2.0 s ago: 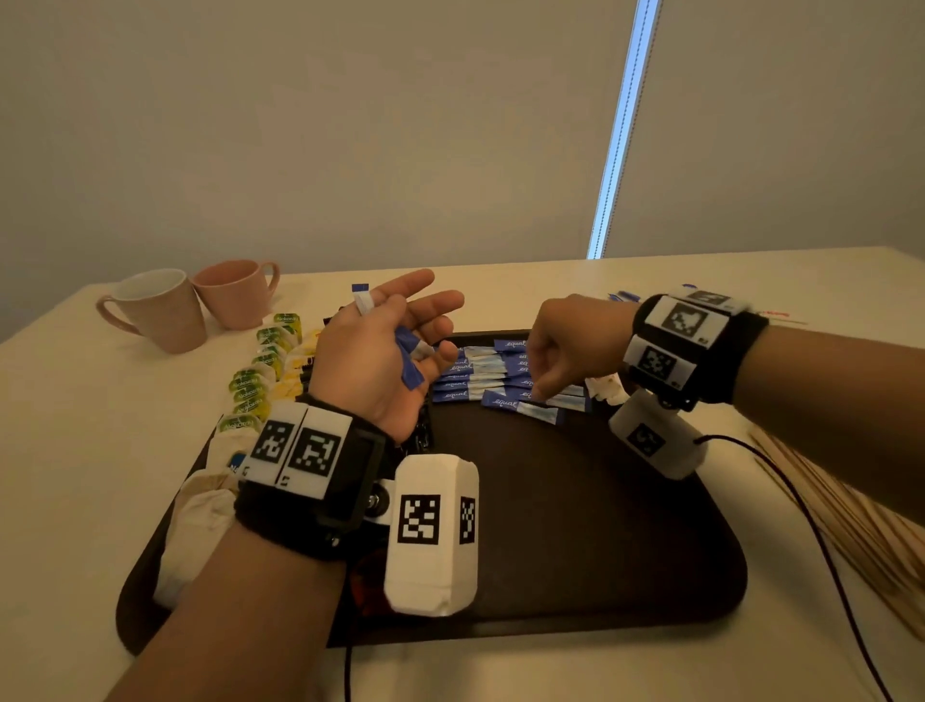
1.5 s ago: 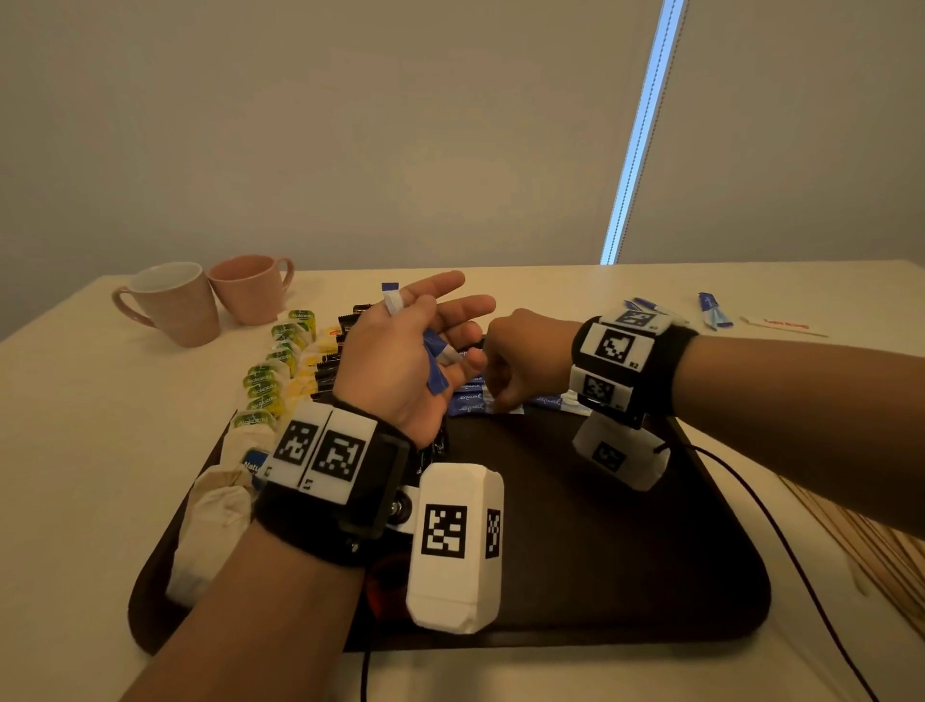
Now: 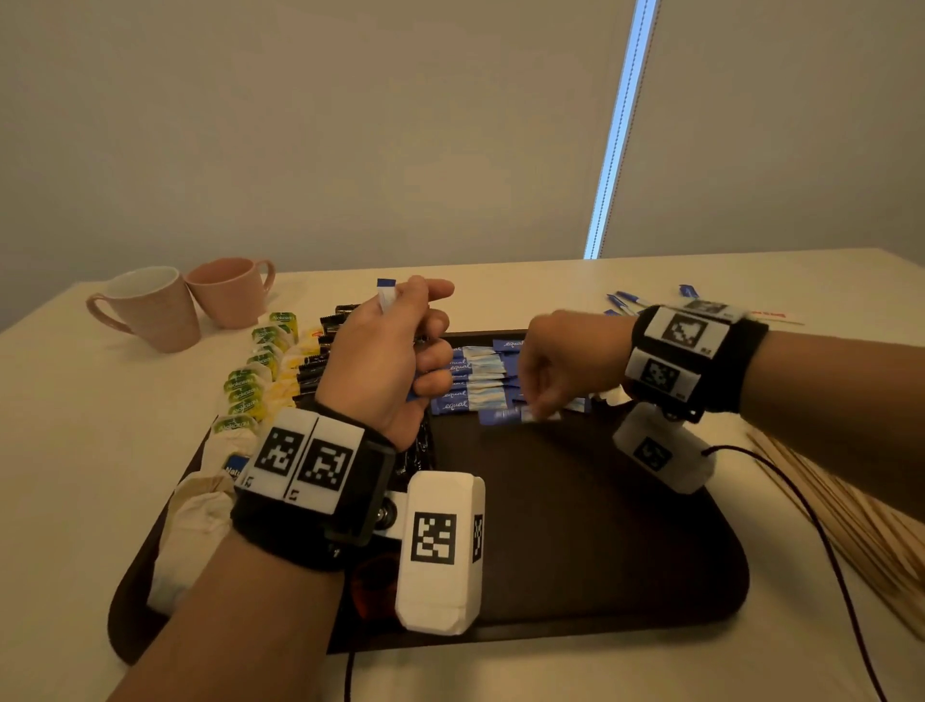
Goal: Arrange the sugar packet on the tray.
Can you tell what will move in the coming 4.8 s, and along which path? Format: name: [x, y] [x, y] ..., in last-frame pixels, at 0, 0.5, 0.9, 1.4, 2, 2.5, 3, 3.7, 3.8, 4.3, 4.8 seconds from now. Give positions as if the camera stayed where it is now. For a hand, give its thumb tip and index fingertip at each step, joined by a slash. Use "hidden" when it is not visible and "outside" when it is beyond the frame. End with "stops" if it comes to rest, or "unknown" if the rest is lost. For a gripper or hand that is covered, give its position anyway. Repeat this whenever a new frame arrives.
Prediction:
blue sugar packet: [517, 415] [552, 400] [552, 400] [552, 400] [552, 400] [552, 400] hidden hidden hidden hidden hidden
blue sugar packet: [387, 298] [418, 328] [444, 325] [485, 298] [462, 317] [498, 322] [527, 408] [546, 400] stops
small bunch of blue sugar packets: hidden hidden hidden hidden hidden hidden hidden [636, 309] [636, 309] [626, 320] [530, 275]
left hand: [422, 274]/[450, 290] [393, 280]/[435, 298] [402, 257]/[454, 239] [468, 313]/[473, 317] [449, 302]/[464, 306] [449, 295]/[450, 283] [463, 303]/[474, 294] [476, 319]/[491, 311] [474, 320]/[489, 313] [474, 321]/[487, 317] [508, 318]/[488, 309]
right hand: [528, 413]/[530, 407] [500, 339]/[517, 350] [457, 315]/[442, 350] [487, 298]/[486, 296] [456, 331]/[473, 317] [499, 329]/[503, 321] [531, 405]/[534, 398] [629, 323]/[649, 282] [623, 342]/[627, 289] [644, 341]/[639, 332] [545, 301]/[539, 296]

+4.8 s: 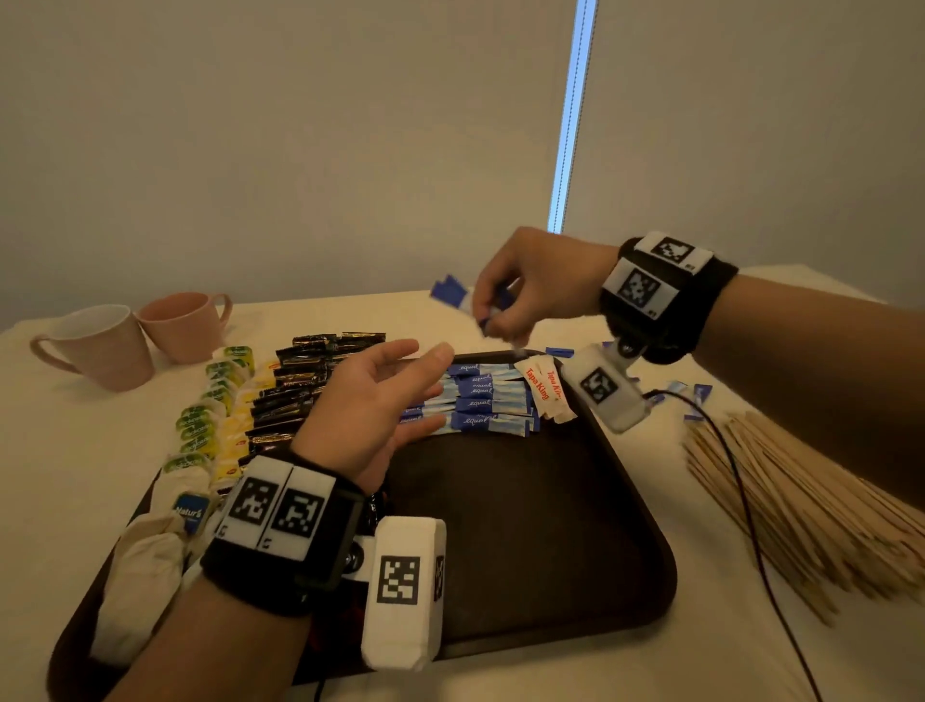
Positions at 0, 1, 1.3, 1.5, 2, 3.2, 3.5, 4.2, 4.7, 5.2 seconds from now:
blue sugar packet: hidden [410, 340] [410, 366] [433, 366] [433, 439] stops
blue sugar packet: hidden [404, 380] [397, 347] [372, 356] [363, 351] hidden hidden hidden hidden hidden
small bunch of blue sugar packets: [471, 305] [361, 334] [356, 338] [328, 332] [314, 326] [359, 328] [379, 337] [414, 361] [432, 381] hidden
left hand: [446, 349]/[434, 339] [405, 334]/[422, 329] [393, 336]/[406, 340] [366, 331]/[382, 333] [353, 325]/[376, 333] [392, 345]/[421, 345] [416, 358]/[427, 354] [375, 326]/[360, 307] [378, 326]/[364, 308] [428, 351]/[440, 340]
right hand: [487, 329]/[481, 324] [407, 360]/[412, 345] [404, 363]/[407, 352] [433, 355]/[434, 357] [413, 381]/[419, 385] [431, 355]/[428, 358] [380, 345]/[390, 361] [414, 369]/[432, 363] [434, 379]/[429, 374] [555, 352]/[546, 347]

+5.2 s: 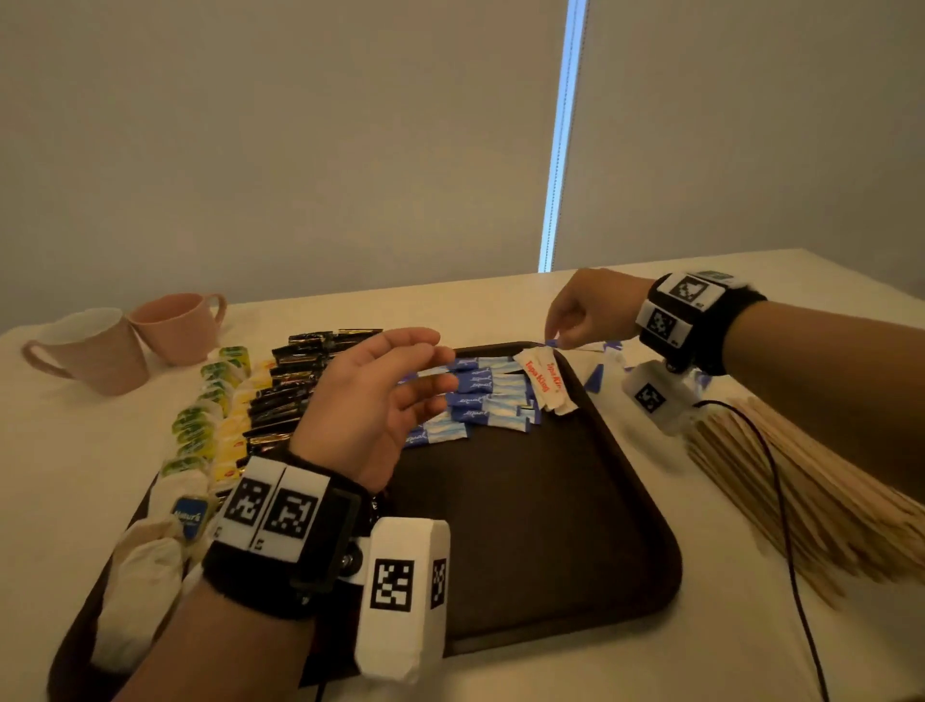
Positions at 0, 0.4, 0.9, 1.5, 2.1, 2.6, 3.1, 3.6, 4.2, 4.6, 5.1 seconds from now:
blue sugar packet: [575, 344] [575, 344] [595, 363] [457, 355] [426, 355] [410, 348] [414, 350] hidden hidden hidden hidden
blue sugar packet: hidden [606, 373] [639, 372] [487, 380] [440, 343] [466, 381] hidden hidden hidden hidden hidden
blue sugar packet: hidden hidden hidden hidden hidden hidden hidden hidden [589, 367] [569, 321] [443, 344]
blue sugar packet: hidden hidden hidden hidden hidden hidden hidden hidden [604, 366] [606, 338] [497, 362]
left hand: [426, 346]/[438, 334] [445, 354]/[460, 345] [437, 354]/[452, 345] [440, 352]/[443, 344] [383, 334]/[386, 334] [365, 329]/[368, 328] [380, 334]/[378, 335] [434, 341]/[439, 338] [514, 333]/[528, 330] [545, 345]/[550, 298] [412, 341]/[415, 342]
right hand: [555, 344]/[545, 338] [648, 388]/[605, 336] [621, 367]/[618, 357] [462, 367]/[458, 355] [446, 345]/[425, 312] [430, 387]/[416, 359] [420, 344]/[416, 350] [532, 338]/[526, 336] [607, 366]/[604, 354] [591, 331]/[592, 331] [519, 363]/[511, 357]

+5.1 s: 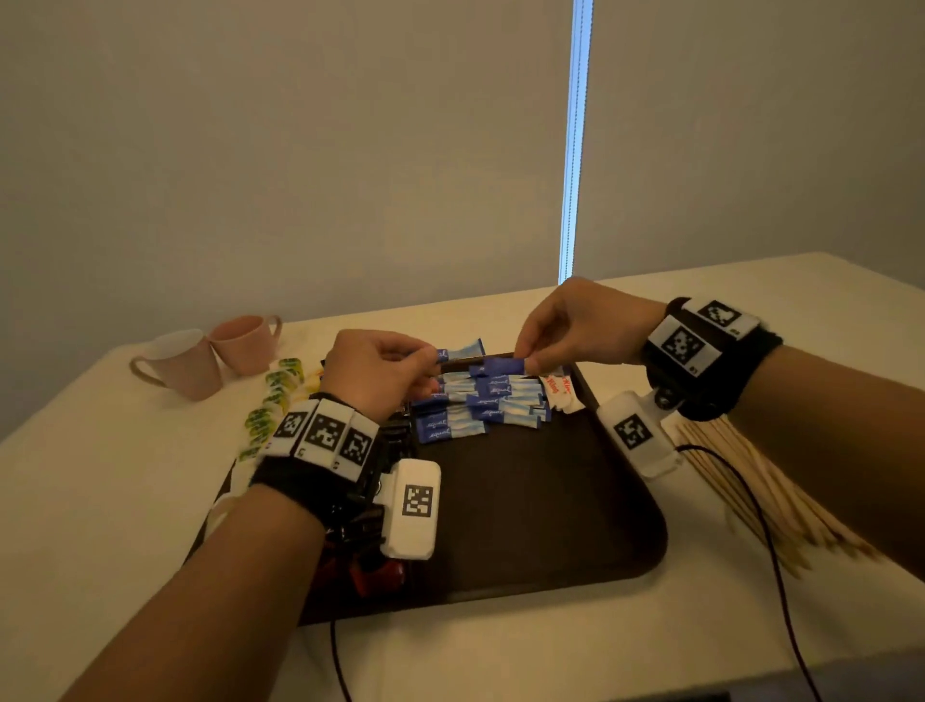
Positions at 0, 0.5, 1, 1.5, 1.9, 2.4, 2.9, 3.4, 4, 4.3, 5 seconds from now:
blue sugar packet: [460, 352] [445, 361] [444, 374] [451, 374] hidden hidden hidden hidden hidden hidden hidden
blue sugar packet: [504, 366] [474, 365] [465, 377] [461, 386] hidden hidden hidden hidden hidden hidden hidden
blue sugar packet: hidden [739, 358] [739, 358] [739, 358] [739, 358] [739, 358] [727, 347] [694, 340] [519, 339] [472, 366] hidden
blue sugar packet: hidden hidden hidden hidden hidden [700, 390] [700, 390] [669, 372] [470, 361] [426, 349] [401, 355]
left hand: [434, 350]/[437, 351] [437, 347]/[447, 353] [447, 381]/[449, 368] [397, 347]/[394, 337] [434, 353]/[438, 349] [614, 353]/[622, 351] [616, 345]/[624, 345] [600, 350]/[607, 350] [464, 388]/[462, 376] [438, 375]/[427, 361] [418, 370]/[407, 362]
right hand: [523, 366]/[516, 361] [483, 372]/[483, 367] [466, 365]/[457, 364] [471, 368]/[469, 364] [457, 383]/[458, 372] [699, 341]/[729, 322] [713, 357]/[706, 342] [683, 373]/[680, 365] [532, 339]/[495, 332] [478, 382]/[474, 362] [446, 386]/[447, 366]

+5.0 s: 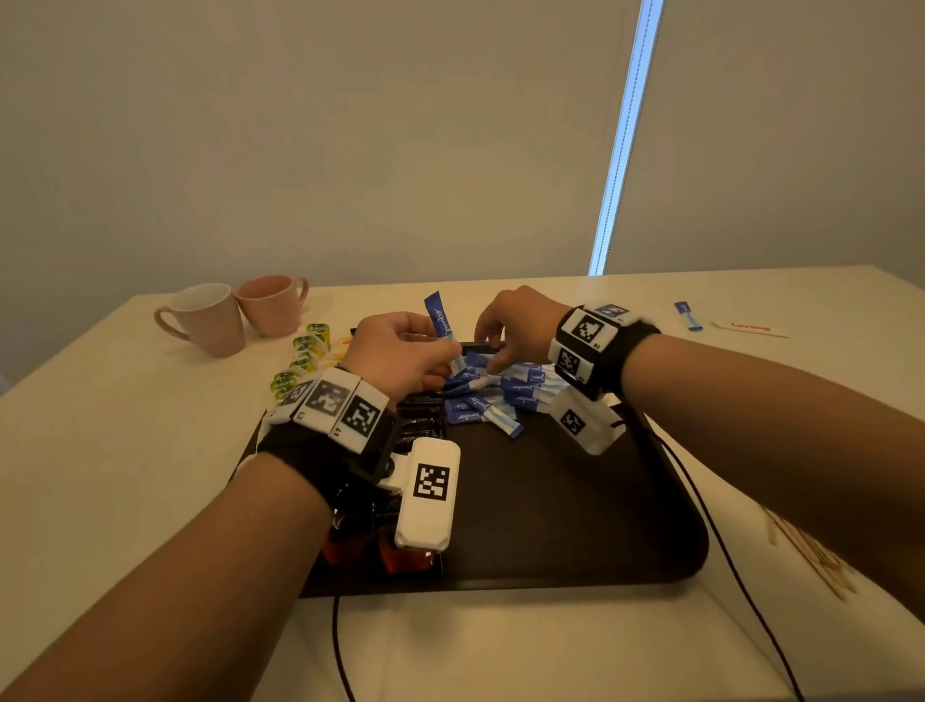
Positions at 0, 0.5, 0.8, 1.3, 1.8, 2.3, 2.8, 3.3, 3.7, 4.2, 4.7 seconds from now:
blue sugar packet: [444, 330] [450, 327] [455, 328] [467, 332] [496, 360] hidden hidden hidden hidden hidden hidden
blue sugar packet: [688, 316] [688, 316] [688, 316] hidden hidden hidden [671, 315] [539, 332] [502, 349] hidden hidden
left hand: [460, 347]/[449, 338] [465, 340]/[455, 331] [471, 342]/[462, 333] [498, 340]/[479, 332] [459, 321]/[451, 309] [574, 346]/[575, 344] [600, 337]/[601, 337] [534, 302]/[524, 326] [482, 356]/[476, 326] [531, 349]/[534, 342] [569, 339]/[574, 335]
right hand: [481, 367]/[482, 347] [511, 429]/[521, 411] [548, 379]/[556, 370] [497, 338]/[495, 344] [515, 357]/[517, 355] [652, 309]/[656, 311] [689, 337]/[695, 324] [563, 329]/[554, 323] [525, 352]/[521, 336] [636, 307]/[635, 306] [753, 343]/[748, 331]

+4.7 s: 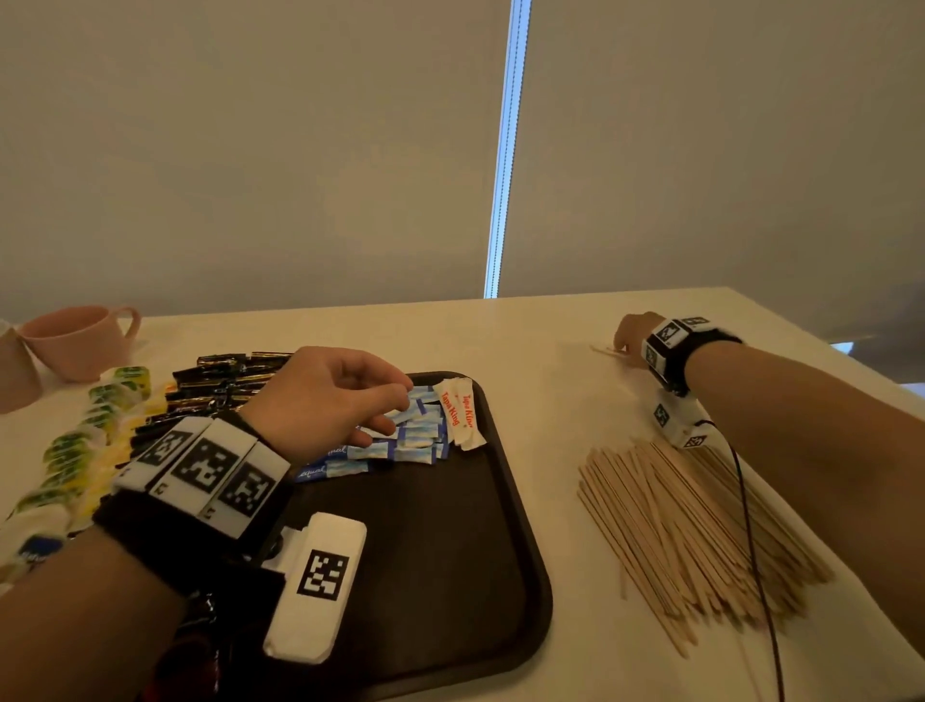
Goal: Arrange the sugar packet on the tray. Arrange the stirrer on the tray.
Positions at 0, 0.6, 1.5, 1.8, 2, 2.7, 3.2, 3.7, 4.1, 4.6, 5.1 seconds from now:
white packet with red lettering: [610, 352] [518, 338] [457, 407] [457, 407] [457, 407] [457, 407] [457, 407] [457, 407] [457, 407] [457, 407] hidden
bundle of wooden stirrers: [699, 533] [699, 533] [699, 533] [699, 533] [664, 533] [664, 447] [512, 433] [351, 425] [379, 473] [368, 489] [381, 506]
left hand: [406, 385]/[412, 379] [384, 395]/[389, 387] [367, 429]/[373, 422] [465, 465]/[470, 464] [497, 490]/[505, 488] [519, 477]/[524, 474] [527, 362]/[533, 380] [387, 380]/[398, 365] [430, 458]/[431, 426] [405, 423]/[403, 371] [421, 406]/[446, 424]
right hand: [629, 364]/[625, 351] [518, 345]/[529, 335] [472, 387]/[498, 395] [607, 468]/[672, 459] [611, 533]/[683, 504] [634, 463]/[659, 443] [472, 417]/[468, 415] [328, 442]/[323, 420] [345, 495]/[338, 481] [326, 542]/[335, 466] [352, 535]/[336, 487]

